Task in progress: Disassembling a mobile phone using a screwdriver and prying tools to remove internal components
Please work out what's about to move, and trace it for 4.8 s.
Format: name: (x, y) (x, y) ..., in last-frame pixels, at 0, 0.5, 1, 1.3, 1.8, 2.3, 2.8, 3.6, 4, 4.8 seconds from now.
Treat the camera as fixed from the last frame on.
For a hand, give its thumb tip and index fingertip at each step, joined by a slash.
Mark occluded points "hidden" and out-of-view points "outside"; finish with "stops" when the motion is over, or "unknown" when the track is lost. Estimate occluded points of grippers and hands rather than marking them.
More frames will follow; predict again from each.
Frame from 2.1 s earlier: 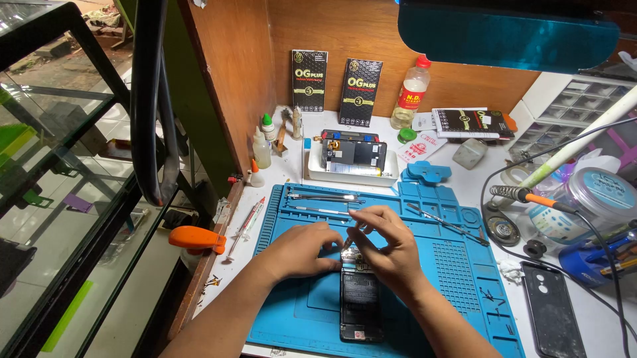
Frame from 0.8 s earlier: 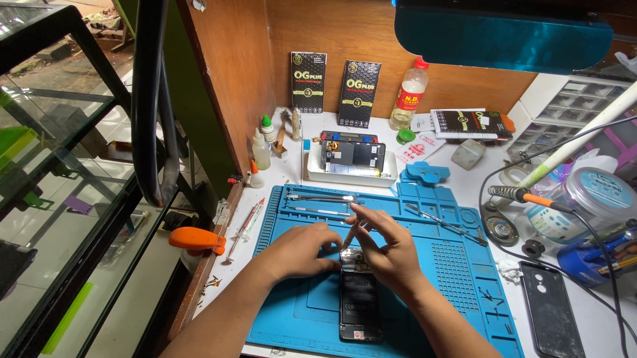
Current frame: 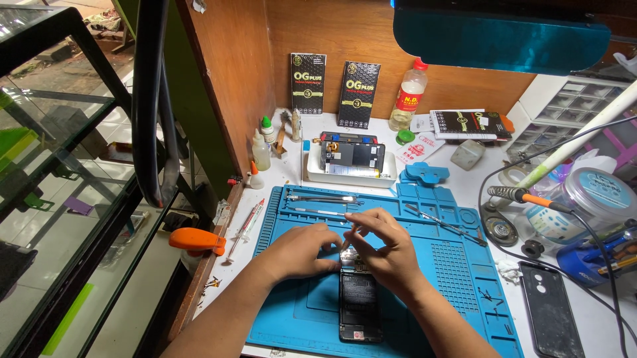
gold precision screwdriver: (353, 233) (353, 233) (354, 234) (354, 233) (354, 231) (352, 232) (354, 232) (354, 232) (367, 224) (395, 216)
left hand: (337, 267)/(338, 252) (338, 268)/(340, 252) (337, 266)/(339, 252) (340, 267)/(339, 253) (338, 267)/(341, 251) (338, 267)/(340, 251) (339, 268)/(339, 252) (334, 258)/(336, 253) (335, 251)/(335, 251) (338, 248)/(336, 249)
right hand: (348, 236)/(345, 215) (350, 236)/(346, 212) (355, 231)/(348, 212) (351, 233)/(349, 207) (352, 233)/(350, 208) (348, 239)/(344, 215) (358, 232)/(350, 206) (359, 232)/(351, 207) (375, 223)/(370, 197) (406, 209)/(408, 184)

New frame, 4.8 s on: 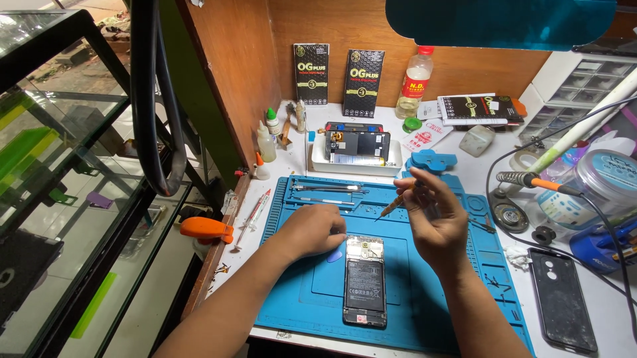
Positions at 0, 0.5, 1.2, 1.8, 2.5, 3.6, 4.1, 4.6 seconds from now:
opened phone with exposed battery: (364, 280) (364, 280) (364, 280) (364, 288) (369, 277) (358, 267) stops
gold precision screwdriver: (397, 202) (484, 201) (478, 200) (466, 206) (469, 205) (426, 220) (414, 227) (413, 229)
left hand: (343, 236)/(342, 237) (339, 220)/(347, 222) (394, 202)/(398, 202) (346, 251)/(380, 259) (342, 255)/(388, 252) (341, 228)/(351, 207) (339, 216)/(338, 215) (340, 227)/(337, 227)
right hand: (409, 196)/(410, 169) (511, 194)/(530, 170) (498, 192)/(512, 169) (489, 193)/(503, 172) (493, 195)/(505, 172) (438, 221)/(446, 187) (422, 229)/(423, 201) (420, 231)/(422, 201)

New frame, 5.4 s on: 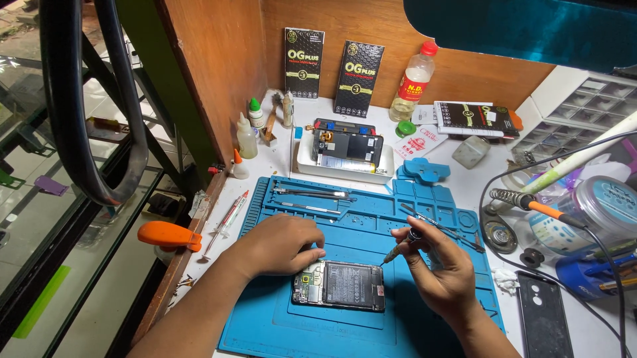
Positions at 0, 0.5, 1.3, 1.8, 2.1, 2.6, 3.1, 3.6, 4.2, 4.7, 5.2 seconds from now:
left hand: (322, 256)/(318, 251) (321, 257)/(317, 254) (303, 306)/(319, 258) (303, 307)/(318, 261) (303, 307)/(318, 260) (302, 307)/(317, 262) (302, 308)/(317, 261) (302, 307)/(317, 262) (302, 309)/(317, 261) (356, 278)/(357, 254) (396, 262)/(395, 249)
right hand: (404, 248)/(409, 220) (395, 252)/(399, 224) (382, 260)/(397, 238) (394, 255)/(393, 227) (391, 254)/(394, 225) (394, 251)/(396, 225) (401, 248)/(397, 226) (389, 258)/(394, 234) (394, 251)/(393, 232) (397, 248)/(392, 226) (399, 246)/(398, 222)

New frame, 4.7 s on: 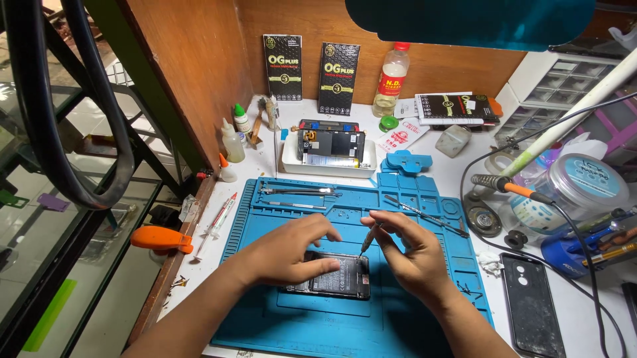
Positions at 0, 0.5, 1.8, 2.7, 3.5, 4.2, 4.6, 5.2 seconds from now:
gold precision screwdriver: (370, 237) (378, 229) (372, 237) (407, 219) (458, 223) (452, 218) (388, 239) (378, 239)
left hand: (338, 267)/(339, 244) (378, 250)/(376, 237) (324, 250)/(318, 250) (353, 258)/(354, 255) (354, 248)/(353, 245) (364, 211)/(364, 209) (339, 313)/(335, 253) (339, 304)/(335, 252)
right hand: (376, 236)/(369, 215) (377, 234)/(375, 210) (372, 239)/(373, 213) (412, 216)/(418, 182) (468, 208)/(476, 172) (460, 207)/(472, 171) (389, 239)/(391, 207) (384, 238)/(387, 207)

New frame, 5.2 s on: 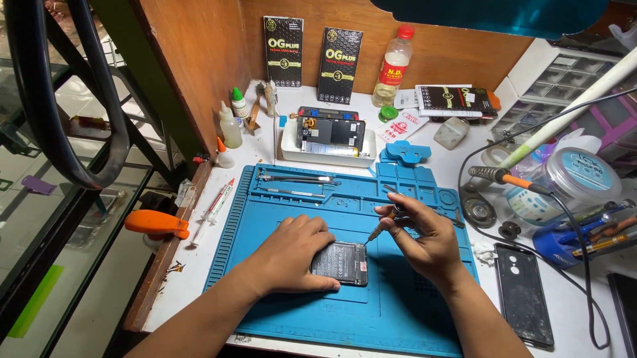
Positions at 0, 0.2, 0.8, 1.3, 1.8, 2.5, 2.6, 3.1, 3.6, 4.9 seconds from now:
gold precision screwdriver: (380, 228) (381, 228) (374, 229) (375, 228) (375, 225) (380, 224) (381, 223) (379, 228) (374, 239) (367, 238)
right hand: (386, 226)/(389, 195) (386, 228)/(388, 199) (371, 232)/(376, 212) (370, 231)/(377, 207) (365, 241)/(368, 210) (377, 224)/(383, 196) (379, 224)/(382, 197) (378, 230)/(377, 209) (382, 223)/(383, 227) (364, 229)/(372, 227)

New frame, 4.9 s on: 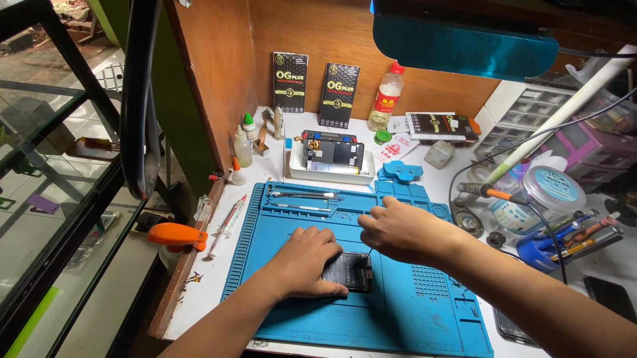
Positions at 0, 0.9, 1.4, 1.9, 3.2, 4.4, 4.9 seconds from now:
gold precision screwdriver: (372, 248) hidden hidden hidden hidden (467, 237) (471, 241)
left hand: (348, 296)/(341, 252) (344, 292)/(338, 252) (344, 293)/(339, 253) (346, 293)/(339, 252) (347, 292)/(339, 251) (354, 246)/(355, 250) (357, 252)/(355, 253)
right hand: (370, 240)/(376, 238) (388, 247)/(377, 250) (381, 247)/(380, 247) (381, 242)/(380, 243) (389, 243)/(384, 248) (452, 222)/(445, 216) (459, 223)/(451, 216)

